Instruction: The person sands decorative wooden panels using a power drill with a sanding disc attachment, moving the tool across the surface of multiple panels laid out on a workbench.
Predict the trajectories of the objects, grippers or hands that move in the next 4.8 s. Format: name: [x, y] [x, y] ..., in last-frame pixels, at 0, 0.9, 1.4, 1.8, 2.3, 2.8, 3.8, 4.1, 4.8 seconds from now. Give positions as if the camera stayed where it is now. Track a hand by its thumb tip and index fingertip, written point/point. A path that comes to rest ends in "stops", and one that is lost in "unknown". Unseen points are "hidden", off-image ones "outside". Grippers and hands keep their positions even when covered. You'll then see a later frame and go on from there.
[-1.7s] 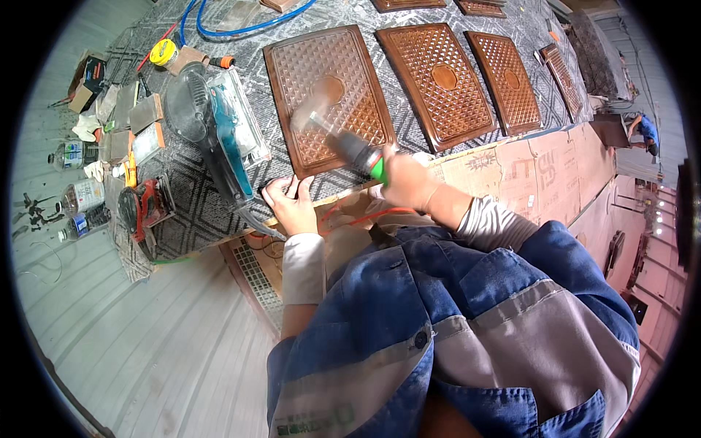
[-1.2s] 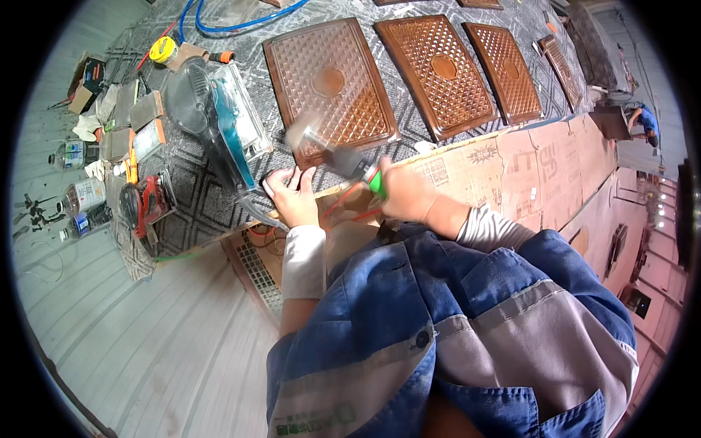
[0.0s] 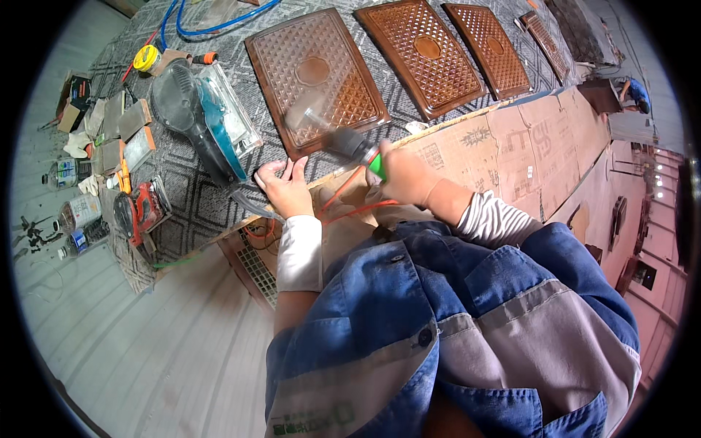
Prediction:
green and black power drill with sanding brush: [355, 148] [350, 142] [364, 148] [362, 165] [388, 147] [376, 141] [382, 144] [385, 138] [386, 151]
left hand: [304, 158]/[281, 163] [304, 159]/[283, 163] [304, 160]/[287, 162] [302, 159]/[286, 160] [300, 161]/[288, 150] [291, 158]/[286, 153] [286, 160]/[280, 160] stops
right hand: [385, 179]/[388, 155] [378, 168]/[383, 145] [381, 191]/[392, 161] [385, 200]/[392, 171] [410, 187]/[415, 166] [403, 172]/[403, 152] [413, 172]/[408, 153] [416, 167]/[413, 145] [419, 181]/[415, 160]

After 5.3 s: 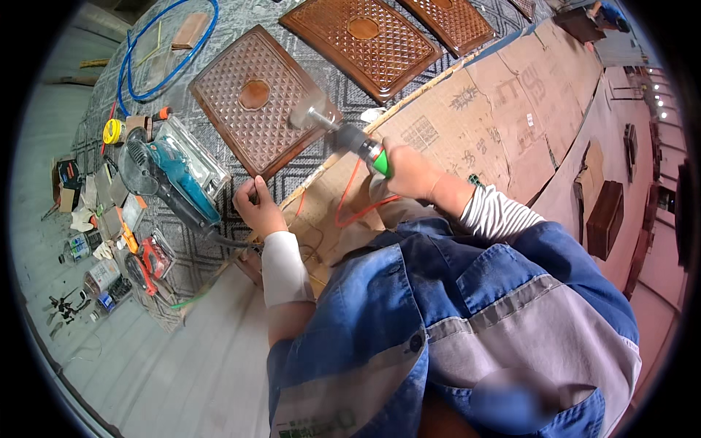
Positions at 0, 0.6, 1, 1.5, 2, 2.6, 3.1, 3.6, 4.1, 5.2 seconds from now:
green and black power drill with sanding brush: [357, 143] [348, 127] [359, 160] [364, 159] [345, 169] [359, 164] [338, 183] [324, 190] [314, 201] [366, 147]
left hand: [258, 181]/[255, 182] [255, 181]/[250, 185] [255, 183]/[249, 186] [256, 182]/[250, 185] [257, 186]/[256, 182] [212, 145]/[216, 117] [246, 129]/[232, 97] [242, 131]/[230, 99] unknown
right hand: [386, 174]/[384, 154] [379, 157]/[375, 134] [388, 184]/[386, 164] [393, 186]/[389, 168] [375, 203]/[374, 183] [368, 205]/[377, 182] [339, 225]/[349, 204] [334, 233]/[342, 209] [332, 240]/[337, 217] [394, 184]/[391, 162]

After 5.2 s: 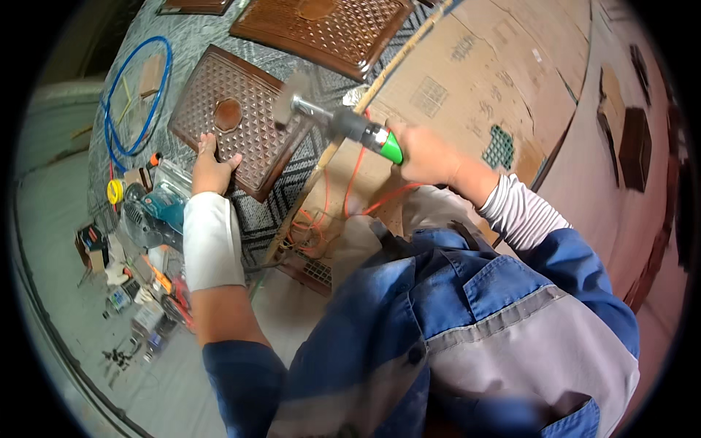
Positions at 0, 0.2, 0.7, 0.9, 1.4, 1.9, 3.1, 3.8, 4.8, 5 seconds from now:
green and black power drill with sanding brush: [361, 131] [365, 143] [354, 141] [357, 131] [374, 99] [372, 93] [323, 65] [344, 97] [288, 47] [321, 66]
dull brown carved wooden panel: [231, 117] [231, 117] [231, 117] [231, 117] [231, 117] [233, 118] [230, 132] stops
left hand: [238, 155]/[211, 136] [254, 163]/[221, 147] [257, 167]/[224, 148] [260, 162]/[226, 143] [260, 159]/[225, 151] [271, 149]/[226, 153] [287, 173]/[261, 170] [281, 184]/[262, 174] [278, 174]/[260, 176] [277, 174]/[261, 178]
right hand: [402, 163]/[393, 141] [413, 150]/[397, 133] [401, 147]/[383, 132] [402, 137]/[385, 117] [423, 97]/[394, 80] [413, 76]/[386, 66] [367, 75]/[349, 56] [379, 73]/[351, 69] [335, 40]/[311, 31] [356, 41]/[329, 41]

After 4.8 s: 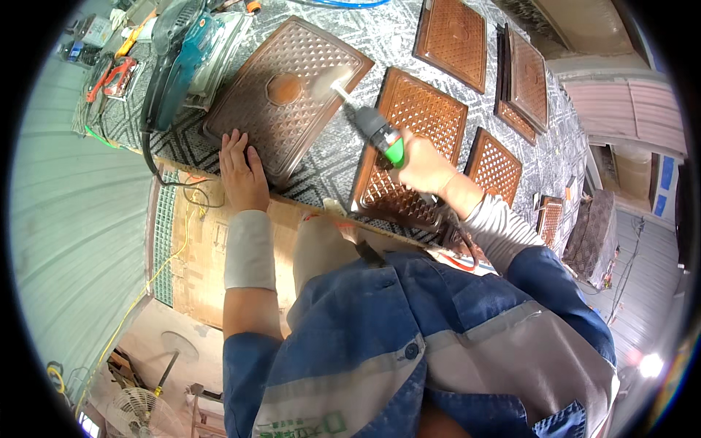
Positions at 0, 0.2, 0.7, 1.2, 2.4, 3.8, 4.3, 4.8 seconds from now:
green and black power drill with sanding brush: [378, 131] [361, 166] [388, 117] [383, 123] [280, 132] [312, 76] [282, 124] [362, 56]
right hand: [389, 176]/[396, 149] [392, 193]/[388, 167] [410, 157]/[407, 135] [405, 156]/[404, 127] [312, 156]/[307, 129] [338, 99]/[338, 80] [320, 142]/[311, 117] [372, 93]/[383, 74]

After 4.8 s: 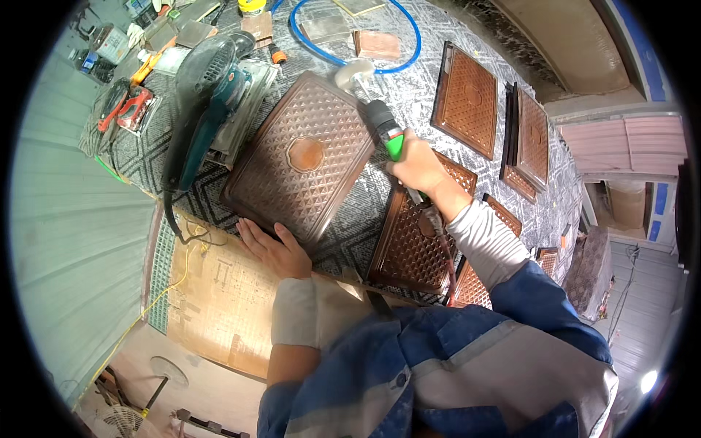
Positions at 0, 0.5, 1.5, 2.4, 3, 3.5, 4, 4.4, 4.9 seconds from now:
green and black power drill with sanding brush: [384, 124] [391, 171] [382, 212] [454, 228] [461, 215] [451, 217] [409, 241] [333, 275] [318, 278]
dull brown carved wooden panel: [305, 157] [305, 157] [305, 157] [309, 174] [287, 196] [343, 175] [310, 152] stops
left hand: [278, 224]/[246, 218] [276, 224]/[243, 218] [272, 224]/[240, 219] [300, 136]/[261, 134] [296, 258]/[285, 241] [370, 231]/[357, 207] [309, 202]/[291, 171] [235, 202]/[236, 182] [231, 203]/[237, 186]
right hand: [392, 164]/[402, 143] [401, 213]/[405, 189] [406, 245]/[406, 221] [448, 272]/[456, 246] [455, 257]/[460, 230] [445, 259]/[448, 232] [394, 280]/[411, 256] [332, 313]/[347, 290] [303, 312]/[321, 300]

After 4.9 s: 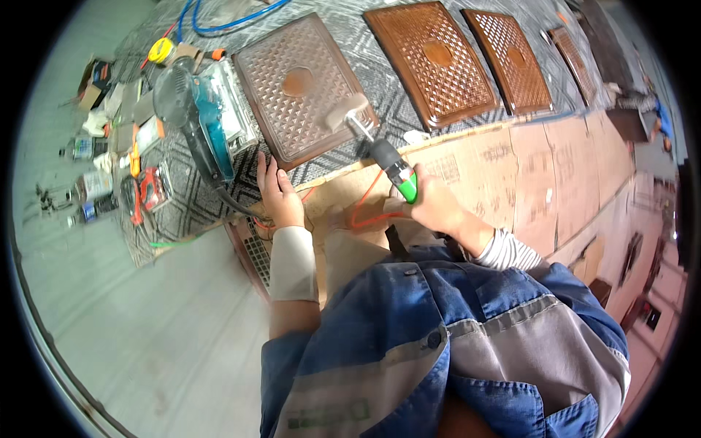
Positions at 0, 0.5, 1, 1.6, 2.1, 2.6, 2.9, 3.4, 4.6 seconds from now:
green and black power drill with sanding brush: [393, 165] [365, 183] [392, 165] [386, 151] [345, 152] [334, 110] [347, 129] [338, 130] [296, 60]
left hand: [280, 171]/[275, 156] [285, 188]/[281, 167] [293, 169]/[279, 153] [296, 163]/[283, 146] [296, 191]/[290, 191] [295, 176]/[288, 175] [294, 178]/[290, 178] [294, 177]/[291, 180] [290, 162]/[275, 158]
right hand: [404, 203]/[411, 182] [366, 226]/[378, 205] [386, 211]/[403, 187] [400, 193]/[404, 164] [392, 145]/[373, 130] [374, 110]/[348, 91] [389, 119]/[362, 105] [383, 120]/[359, 108] [323, 77]/[330, 54]

